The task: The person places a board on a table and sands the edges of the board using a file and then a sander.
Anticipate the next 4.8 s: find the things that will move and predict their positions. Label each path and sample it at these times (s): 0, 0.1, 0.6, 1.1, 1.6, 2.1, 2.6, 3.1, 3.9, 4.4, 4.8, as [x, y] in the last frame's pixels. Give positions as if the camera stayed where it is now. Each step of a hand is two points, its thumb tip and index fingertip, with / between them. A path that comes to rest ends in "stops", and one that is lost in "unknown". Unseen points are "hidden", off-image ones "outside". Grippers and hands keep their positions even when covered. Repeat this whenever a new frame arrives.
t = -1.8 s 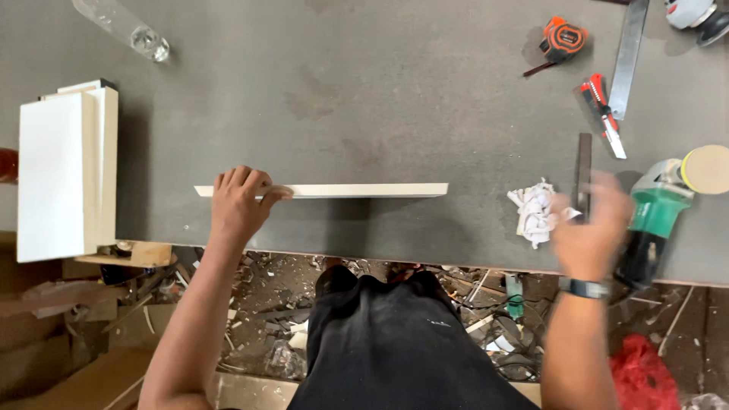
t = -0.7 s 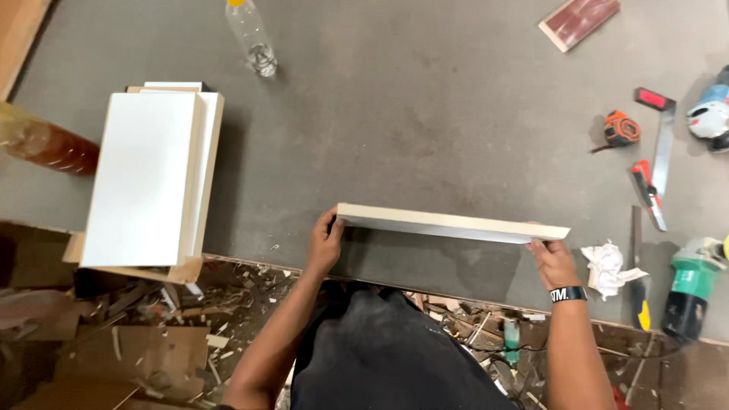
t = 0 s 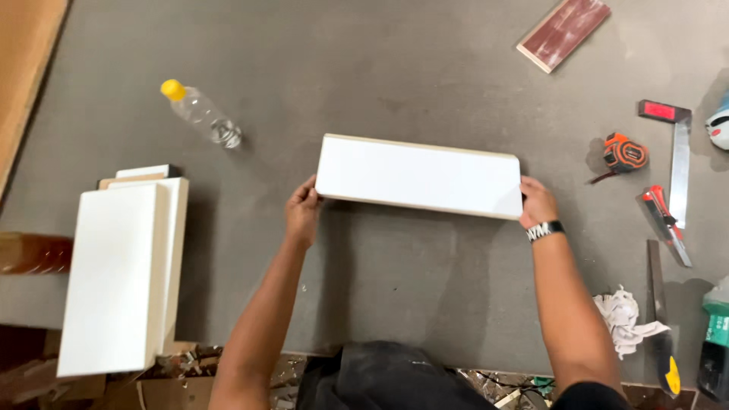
long narrow white board: [419, 177] [418, 159] [419, 139] [408, 155] stops
wide board with white and wood-coloured faces: [112, 279] [112, 279] [112, 279] [112, 279] [101, 279] [80, 274] [377, 303] [468, 344] [467, 344] [478, 358] [467, 364]
metal file with black and yellow handle: [660, 317] [660, 317] [660, 317] [660, 317] [660, 317] [660, 317] [660, 317] [660, 317] [648, 301] outside outside
left hand: [316, 189]/[317, 178] [324, 170]/[318, 160] [338, 172]/[322, 158] [119, 292]/[74, 305] [71, 331]/[72, 338] [54, 343]/[23, 362] [307, 312]/[312, 300] [437, 305]/[417, 293] [407, 390]/[442, 390] [426, 409]/[437, 388] outside
right hand: [516, 184]/[514, 177] [514, 166]/[514, 159] [361, 191]/[382, 162] [264, 277]/[268, 257] [145, 342]/[172, 304] [137, 344]/[183, 297] [420, 324]/[415, 313] [471, 372]/[459, 371] [634, 333]/[656, 324] outside outside

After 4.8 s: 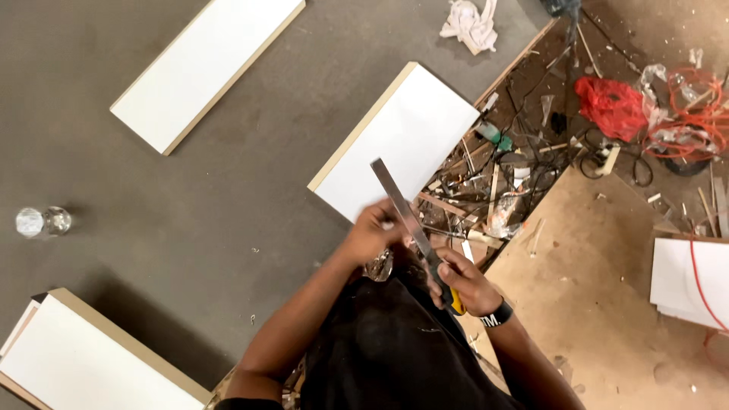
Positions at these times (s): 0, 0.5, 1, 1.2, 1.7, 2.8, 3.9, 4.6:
metal file with black and yellow handle: [417, 233] [426, 219] [416, 210] [408, 203] [406, 208] [388, 218] [373, 223] [416, 224]
left hand: [417, 233]/[414, 214] [394, 197]/[411, 173] [392, 195]/[408, 170] [395, 188]/[405, 162] [394, 191]/[406, 167] [393, 191]/[398, 180] [382, 189]/[383, 169] [347, 153]/[335, 134]
right hand: [440, 264]/[422, 260] [439, 243]/[433, 221] [436, 245]/[431, 224] [422, 239]/[419, 215] [419, 248]/[420, 223] [389, 255]/[398, 231] [378, 258]/[385, 234] [440, 231]/[453, 237]

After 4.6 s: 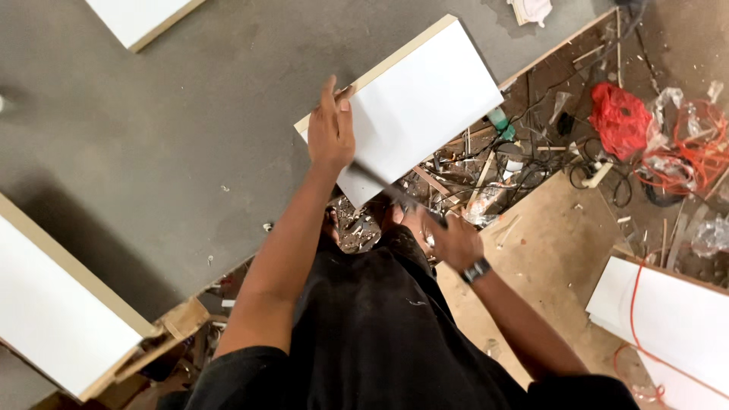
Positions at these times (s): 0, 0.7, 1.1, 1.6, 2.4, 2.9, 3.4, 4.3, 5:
metal file with black and yellow handle: [401, 197] [430, 196] [441, 170] [428, 140] [455, 124] [470, 155] [464, 115] [477, 123] [470, 97]
left hand: [346, 102]/[336, 76] [343, 104]/[336, 79] [356, 84]/[343, 72] [401, 55]/[399, 44] [401, 61]/[401, 52] [444, 37]/[438, 22] [433, 33]/[438, 19] [433, 33]/[438, 21] [440, 28]/[434, 23]
right hand: [423, 210]/[435, 220] [476, 209]/[450, 202] [482, 189]/[460, 178] [483, 149]/[452, 143] [502, 139]/[476, 129] [513, 168]/[492, 160] [509, 120]/[488, 112] [521, 135]/[503, 123] [504, 127]/[491, 100]

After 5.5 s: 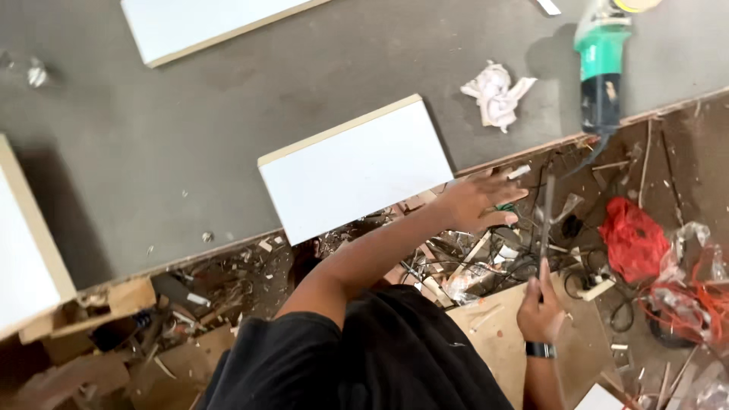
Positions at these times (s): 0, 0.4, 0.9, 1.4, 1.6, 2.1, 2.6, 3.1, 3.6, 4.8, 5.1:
wide board with white and wood-coloured faces: [357, 170] [357, 170] [357, 170] [359, 160] [309, 113] [317, 164] [327, 168] stops
metal file with black and yellow handle: [546, 233] [543, 260] [517, 279] [517, 264] [507, 245] [501, 244] [457, 239] [337, 238] [336, 242] [305, 225] [311, 240]
left hand: [513, 220]/[527, 193] [315, 193]/[273, 178] [493, 225]/[507, 181] [374, 188]/[404, 149] [308, 131]/[301, 103] [289, 202]/[293, 194] [306, 220]/[311, 206] [304, 221]/[324, 188] [299, 216]/[328, 198] [303, 204]/[325, 187] [301, 208]/[325, 198]
right hand: [536, 280]/[544, 260] [534, 304]/[545, 285] [508, 319]/[520, 298] [514, 301]/[521, 280] [505, 281]/[515, 257] [502, 277]/[509, 255] [447, 271]/[446, 273] [339, 274]/[346, 248] [334, 284]/[341, 261] [293, 254]/[310, 235] [298, 273]/[313, 254]

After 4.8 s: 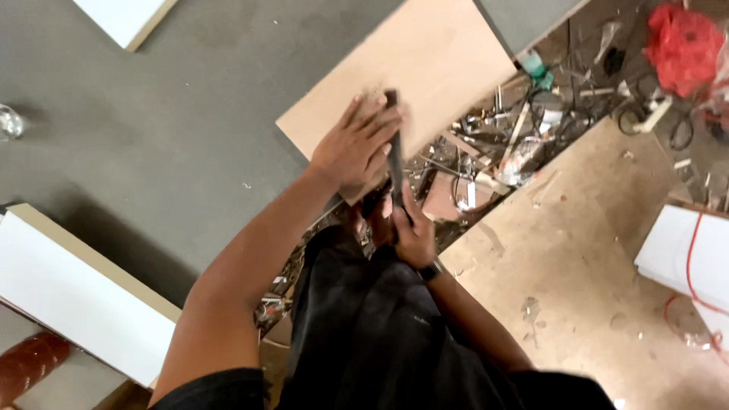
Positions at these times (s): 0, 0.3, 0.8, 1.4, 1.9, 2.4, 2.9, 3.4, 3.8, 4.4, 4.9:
wide board with white and wood-coloured faces: [396, 93] [395, 95] [394, 101] [390, 104] [391, 101] [390, 108] [393, 105] [393, 109] [390, 109] [393, 99] [398, 109]
metal file with black and yellow handle: [396, 171] [406, 184] [380, 182] [370, 174] [378, 190] [366, 185] [368, 203] [351, 189] [349, 196] [412, 208] [430, 195]
left hand: [391, 149]/[406, 119] [390, 155]/[414, 131] [392, 159]/[402, 128] [382, 148]/[376, 150] [389, 171]/[390, 164] [386, 161]/[385, 154] [385, 174]/[391, 153] [375, 158]/[389, 143] [377, 154]/[381, 109] [349, 73]/[346, 55] [346, 83]/[357, 65]
right hand: [398, 207]/[406, 179] [410, 223]/[415, 198] [376, 215]/[392, 189] [362, 216]/[379, 189] [373, 232]/[387, 206] [355, 221]/[370, 198] [357, 240]/[373, 216] [343, 223]/[361, 198] [347, 228]/[359, 199] [452, 237]/[431, 221] [479, 210]/[449, 202]

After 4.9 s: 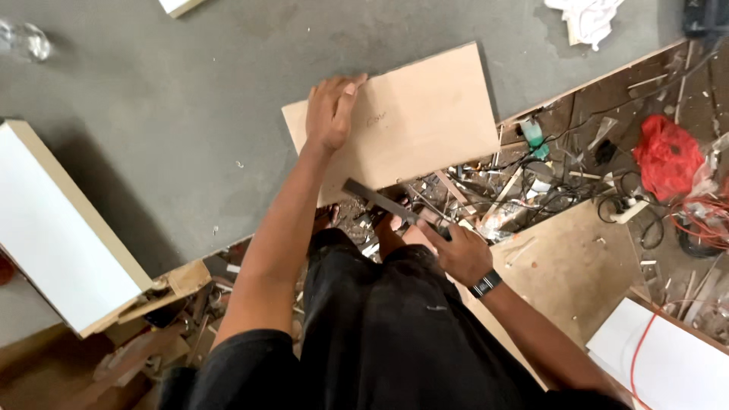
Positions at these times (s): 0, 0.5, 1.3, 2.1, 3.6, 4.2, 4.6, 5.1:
wide board with white and wood-coloured faces: [393, 124] [388, 123] [387, 124] [385, 126] [379, 130] [380, 132] [379, 133] [401, 131]
metal file with black and yellow handle: [404, 213] [396, 211] [385, 167] [429, 160] [476, 146] [477, 153] [481, 139] [525, 163]
left hand: [351, 86]/[367, 76] [422, 101]/[397, 44] [418, 103]/[403, 68] [417, 101]/[404, 66] [466, 91]/[441, 49] [471, 89]/[440, 52] [470, 88]/[440, 51] [425, 71]/[405, 30]
right hand: [446, 239]/[420, 223] [430, 230]/[406, 217] [425, 190]/[400, 175] [469, 184]/[440, 165] [519, 161]/[490, 150] [504, 169]/[491, 152] [515, 154]/[488, 141] [538, 195]/[534, 169]

